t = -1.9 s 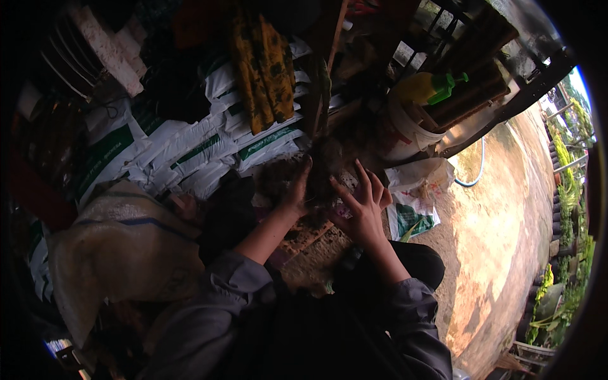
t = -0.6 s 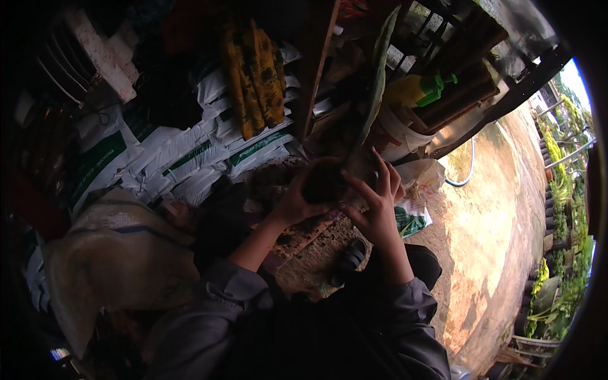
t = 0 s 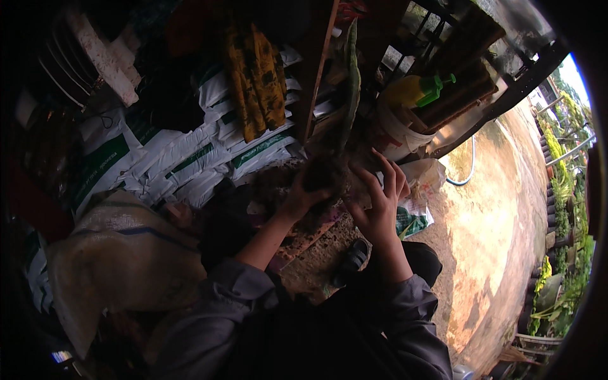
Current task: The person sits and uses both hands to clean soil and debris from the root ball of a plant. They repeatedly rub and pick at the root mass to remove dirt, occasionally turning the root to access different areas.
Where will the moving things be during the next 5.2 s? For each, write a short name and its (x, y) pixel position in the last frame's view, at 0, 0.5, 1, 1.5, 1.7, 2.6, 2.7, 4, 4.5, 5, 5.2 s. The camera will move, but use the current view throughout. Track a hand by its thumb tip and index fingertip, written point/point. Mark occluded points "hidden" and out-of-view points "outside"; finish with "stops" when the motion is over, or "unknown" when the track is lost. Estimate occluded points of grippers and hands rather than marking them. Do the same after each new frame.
plant with round brown root ball and long green leaf: (322, 177) (331, 180) (327, 184) (340, 183) (342, 181) (336, 186) (335, 186) (328, 190) (335, 192) (324, 184) (324, 182)
left hand: (332, 192)/(328, 152) (335, 194)/(333, 155) (311, 170)/(332, 160) (326, 164)/(348, 158) (328, 163)/(349, 156) (320, 165)/(341, 166) (321, 167)/(340, 168) (299, 162)/(331, 165) (321, 170)/(344, 173) (307, 165)/(332, 164) (306, 168)/(332, 163)
right hand: (342, 204)/(340, 175) (351, 202)/(354, 172) (357, 206)/(366, 173) (343, 199)/(364, 160) (352, 194)/(367, 161) (343, 212)/(342, 194) (341, 212)/(340, 194) (336, 220)/(328, 203) (335, 213)/(329, 198) (335, 217)/(335, 197) (339, 216)/(341, 196)

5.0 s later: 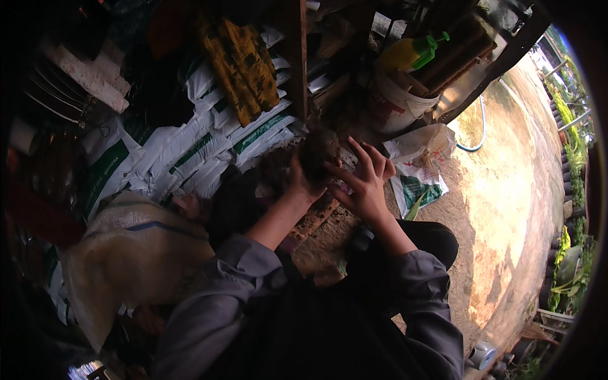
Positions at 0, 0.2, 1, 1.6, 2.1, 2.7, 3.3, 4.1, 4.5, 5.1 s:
plant with round brown root ball and long green leaf: (318, 156) (318, 154) (319, 158) (321, 160) (329, 163) (335, 164) (342, 160) (337, 158) (338, 161) (332, 164)
left hand: (300, 140)/(326, 135) (300, 142)/(325, 134) (302, 142)/(330, 132) (302, 141)/(332, 134) (311, 144)/(342, 138) (321, 144)/(339, 139) (331, 149)/(334, 136) (338, 152)/(333, 136) (330, 148)/(334, 136) (314, 144)/(338, 138)
right hand: (334, 189)/(330, 168) (336, 187)/(335, 166) (342, 176)/(343, 150) (339, 181)/(338, 149) (350, 173)/(356, 142) (340, 181)/(353, 135) (342, 178)/(369, 129) (349, 174)/(375, 124) (344, 174)/(373, 125) (345, 171)/(378, 119)

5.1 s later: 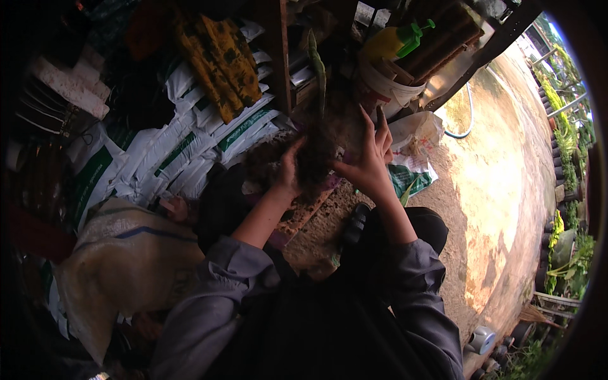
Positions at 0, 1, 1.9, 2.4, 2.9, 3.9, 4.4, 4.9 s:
plant with round brown root ball and long green leaf: (317, 157) (300, 142) (292, 140) (291, 141) (285, 144) (302, 153) (309, 156) (305, 157)
left hand: (298, 137)/(322, 130) (278, 129)/(302, 118) (265, 130)/(291, 116) (264, 131)/(294, 118) (266, 130)/(288, 116) (280, 137)/(301, 131) (290, 139)/(308, 136) (294, 141)/(310, 139)
right hand: (331, 163)/(363, 108) (342, 146)/(331, 129) (331, 157)/(311, 140) (329, 164)/(310, 144) (330, 168)/(306, 150) (326, 180)/(299, 163) (325, 178)/(305, 165) (329, 177)/(305, 160)

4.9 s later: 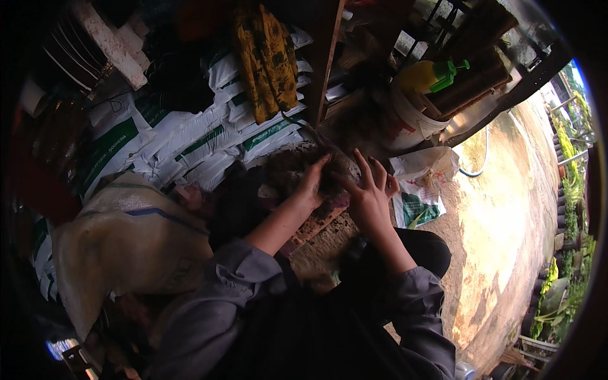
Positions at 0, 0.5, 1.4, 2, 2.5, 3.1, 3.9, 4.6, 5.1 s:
plant with round brown root ball and long green leaf: (335, 172) (335, 172) (334, 177) (331, 172) (333, 167) (330, 163) (327, 162) (327, 160) (333, 163)
left hand: (326, 155)/(341, 156) (329, 156)/(344, 159) (327, 158)/(343, 161) (320, 151)/(341, 152) (320, 145)/(334, 145) (313, 141)/(338, 140) (306, 137)/(336, 138) (309, 138)/(336, 136) (315, 139)/(341, 142)
right hand: (356, 195)/(338, 175) (359, 194)/(342, 173) (357, 196)/(346, 176) (360, 195)/(342, 174) (358, 192)/(339, 173) (353, 188)/(345, 169) (359, 188)/(352, 168) (353, 191)/(345, 166) (352, 192)/(345, 169)

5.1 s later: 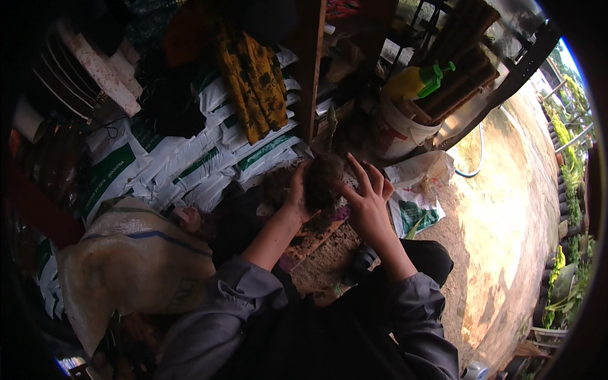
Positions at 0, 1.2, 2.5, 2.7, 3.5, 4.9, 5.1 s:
plant with round brown root ball and long green leaf: (323, 180) (321, 179) (342, 187) (331, 192) (326, 188) (328, 195) (323, 194)
left hand: (304, 157)/(330, 158) (303, 162)/(322, 160) (330, 168)/(348, 166) (317, 170)/(346, 170) (316, 169)/(331, 165) (323, 172)/(334, 175) (318, 171)/(331, 173)
right hand: (344, 206)/(335, 185) (338, 206)/(319, 184) (378, 203)/(369, 172) (384, 196)/(374, 178) (338, 220)/(341, 194) (339, 221)/(335, 198) (333, 225)/(333, 200)

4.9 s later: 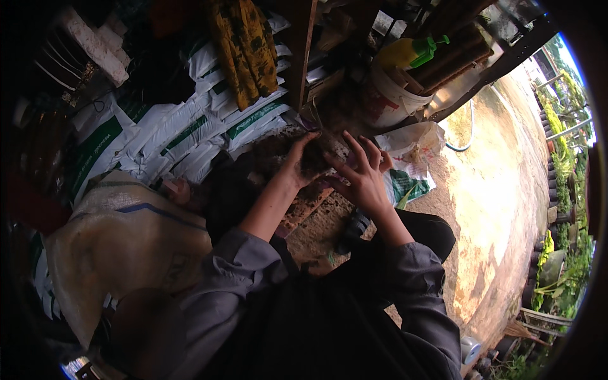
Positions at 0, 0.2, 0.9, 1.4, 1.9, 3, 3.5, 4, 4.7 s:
plant with round brown root ball and long green leaf: (321, 155) (316, 154) (310, 145) (308, 138) (319, 157) (302, 132) (290, 121) (285, 121) (284, 125)
left hand: (315, 133)/(327, 136) (310, 131)/(324, 134) (295, 128)/(320, 126) (289, 127)/(314, 120) (320, 135)/(327, 143) (294, 142)/(306, 117) (290, 130)/(297, 103) (288, 131)/(294, 107) (291, 137)/(294, 112)
right hand: (333, 182)/(329, 157) (327, 185)/(328, 158) (325, 179)/(323, 151) (320, 185)/(321, 153) (366, 134)/(369, 119) (327, 199)/(327, 188) (310, 179)/(310, 167) (310, 180)/(307, 173) (307, 177)/(317, 176)

